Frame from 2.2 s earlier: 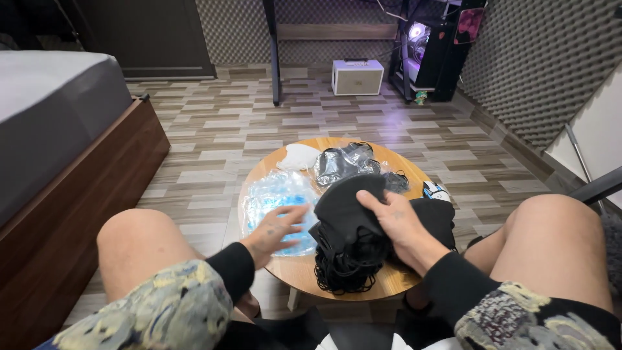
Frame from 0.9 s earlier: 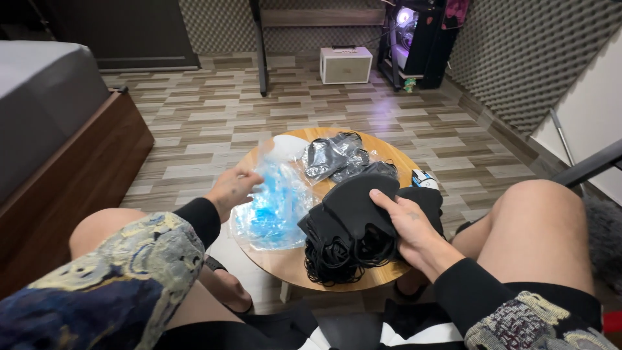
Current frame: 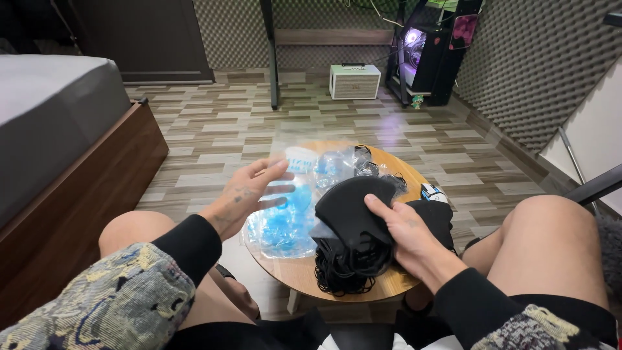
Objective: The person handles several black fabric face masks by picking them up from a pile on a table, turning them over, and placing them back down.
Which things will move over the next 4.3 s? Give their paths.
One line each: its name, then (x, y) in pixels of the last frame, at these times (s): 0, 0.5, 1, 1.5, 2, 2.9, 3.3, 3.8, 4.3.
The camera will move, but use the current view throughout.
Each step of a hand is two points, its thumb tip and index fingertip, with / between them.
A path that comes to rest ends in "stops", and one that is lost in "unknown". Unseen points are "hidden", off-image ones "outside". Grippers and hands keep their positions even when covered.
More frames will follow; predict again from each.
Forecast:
stack of black face masks: (352, 209) (359, 198) (362, 175) (358, 172) (349, 203) (340, 200) (334, 199) (332, 197) (310, 188)
clear plastic bag: (309, 175) (308, 198) (319, 207) (321, 211) (336, 227) (340, 200) (339, 199) (339, 196) (309, 188)
left hand: (291, 161)/(289, 165) (310, 188)/(304, 188) (320, 198)/(315, 193) (324, 199)/(319, 194) (340, 206)/(336, 199) (317, 164)/(268, 138) (330, 188)/(323, 187) (338, 191)/(327, 192) (317, 180)/(302, 187)
right hand: (362, 195)/(363, 207) (360, 180)/(366, 194) (366, 162)/(363, 161) (358, 160)/(354, 161) (345, 194)/(347, 194) (358, 197)/(357, 200) (343, 197)/(352, 206) (340, 194)/(341, 202) (395, 209)/(384, 220)

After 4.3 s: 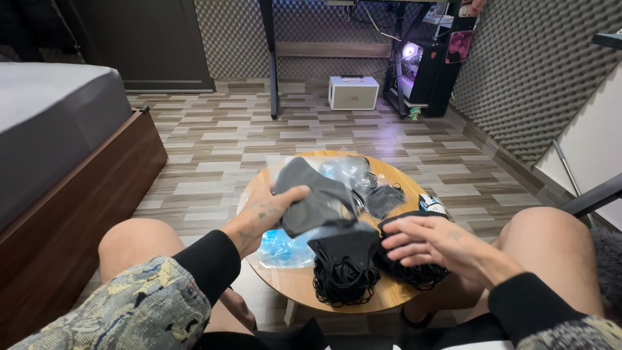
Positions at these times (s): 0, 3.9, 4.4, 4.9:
left hand: (320, 190)/(305, 196) (301, 217)/(301, 222) (316, 224)/(313, 222) (319, 225)/(319, 226)
right hand: (396, 220)/(385, 230) (619, 199)/outside (356, 230)/(360, 213) (362, 239)/(370, 225)

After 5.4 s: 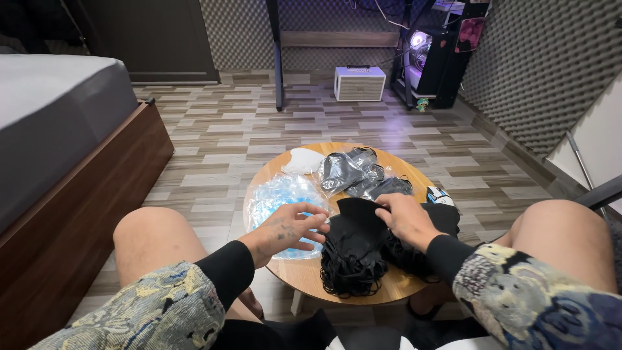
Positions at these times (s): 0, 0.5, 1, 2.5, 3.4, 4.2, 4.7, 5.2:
black fabric face mask: (360, 219) (344, 214) (323, 217) (312, 205) (337, 204) (342, 210) (341, 214) (329, 209)
black fabric face mask: hidden hidden (355, 238) (381, 197) (346, 207) (342, 209) (342, 212) hidden
left hand: (327, 215)/(327, 217) (348, 196)/(337, 204) (322, 192)/(325, 209) (302, 195)/(302, 197) (339, 184)/(343, 188) (322, 167)/(330, 168) (348, 194)/(351, 214) (323, 186)/(330, 203)
right hand: (377, 211)/(378, 212) (356, 199)/(350, 205) (359, 226)/(367, 215) (401, 186)/(401, 183) (349, 191)/(348, 181) (351, 193)/(346, 196) (348, 192)/(345, 195) (362, 240)/(367, 224)

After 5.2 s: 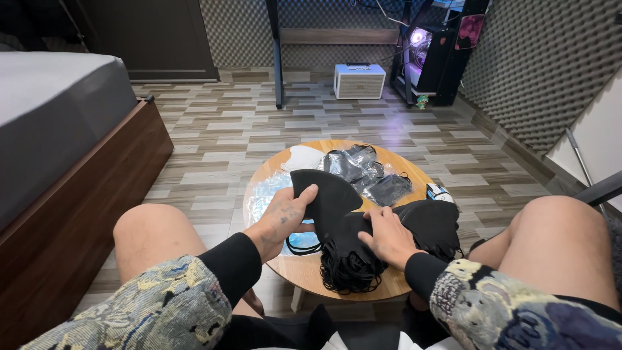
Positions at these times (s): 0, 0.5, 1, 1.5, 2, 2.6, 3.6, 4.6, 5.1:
black fabric face mask: (328, 199) (328, 198) (329, 199) (317, 192) (305, 183) (339, 197) (339, 208) (327, 202) (328, 200)
black fabric face mask: (352, 231) (352, 231) (368, 221) (383, 192) (349, 194) (348, 195) (341, 208) hidden hidden
left hand: (322, 180)/(329, 196) (324, 181)/(330, 194) (324, 183)/(330, 197) (307, 175)/(311, 187) (321, 174)/(328, 190) (323, 158)/(350, 190) (318, 169)/(325, 173) (326, 186)/(327, 199) (325, 185)/(327, 197)
right hand: (361, 235)/(367, 219) (372, 228)/(378, 214) (377, 214)/(381, 207) (405, 185)/(407, 179) (379, 180)/(376, 180) (367, 186)/(375, 187) (358, 193)/(349, 205) (363, 231)/(370, 217) (370, 225)/(379, 216)

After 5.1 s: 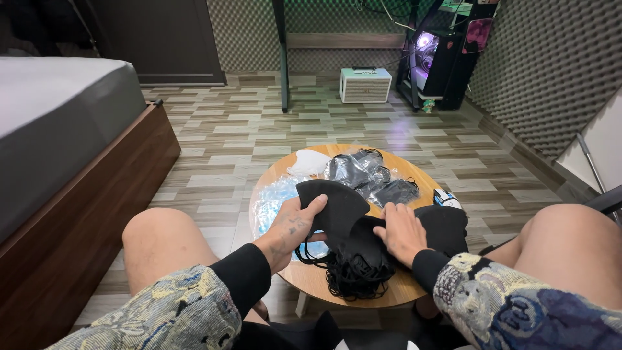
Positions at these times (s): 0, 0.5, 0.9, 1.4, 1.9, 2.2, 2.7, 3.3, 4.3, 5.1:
black fabric face mask: (334, 205) (333, 206) (332, 206) (315, 200) (331, 203) (337, 206) (342, 201) (343, 204) (335, 201) (336, 204)
black fabric face mask: (364, 234) (375, 211) (377, 190) (389, 205) (341, 201) (345, 205) (345, 201) (345, 204) hidden hidden
black fabric face mask: hidden hidden hidden hidden hidden hidden hidden hidden (357, 236) (370, 230)
left hand: (331, 190)/(333, 202) (332, 191)/(333, 201) (329, 189)/(329, 202) (307, 184)/(307, 196) (344, 196)/(347, 205) (327, 163)/(352, 205) (325, 169)/(331, 183) (315, 162)/(321, 167) (331, 189)/(334, 198) (332, 191)/(335, 198)
right hand: (376, 230)/(385, 222) (381, 201)/(380, 198) (396, 180)/(393, 177) (402, 186)/(399, 187) (361, 190)/(362, 180) (362, 192)/(362, 187) (363, 179)/(353, 187) (362, 188)/(349, 198) (364, 239)/(371, 225) (380, 223)/(385, 217)

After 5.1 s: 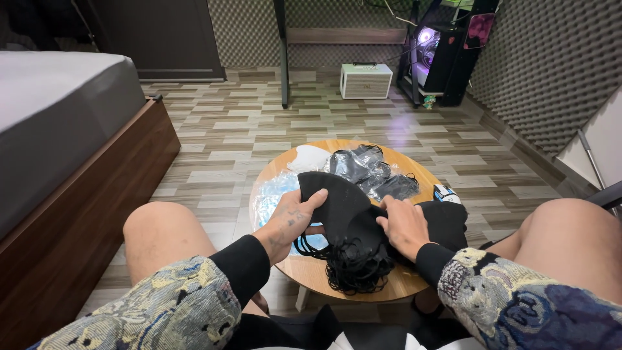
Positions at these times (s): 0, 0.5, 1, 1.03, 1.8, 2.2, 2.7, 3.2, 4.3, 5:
black fabric face mask: (335, 199) (332, 199) (331, 193) (328, 189) (339, 204) (342, 209) (342, 204) (345, 208) (331, 195) (329, 196)
black fabric face mask: (369, 226) (384, 188) (367, 230) (362, 222) (348, 204) (345, 209) (343, 204) (345, 208) hidden hidden
black fabric face mask: hidden hidden hidden hidden hidden hidden hidden hidden (361, 226) (371, 214)
left hand: (332, 186)/(335, 193) (327, 187)/(328, 195) (328, 183)/(331, 194) (330, 185)/(333, 196) (322, 163)/(341, 199) (332, 180)/(344, 201) (320, 164)/(329, 168) (351, 187)/(351, 199) (321, 183)/(326, 195) (323, 182)/(327, 194)
right hand: (379, 219)/(384, 213) (403, 180)/(404, 176) (385, 206)/(375, 211) (382, 205)/(374, 206) (365, 195)/(373, 197) (359, 192)/(355, 198) (363, 193)/(352, 204) (364, 194)/(356, 204) (371, 229)/(381, 213) (382, 198)/(382, 197)

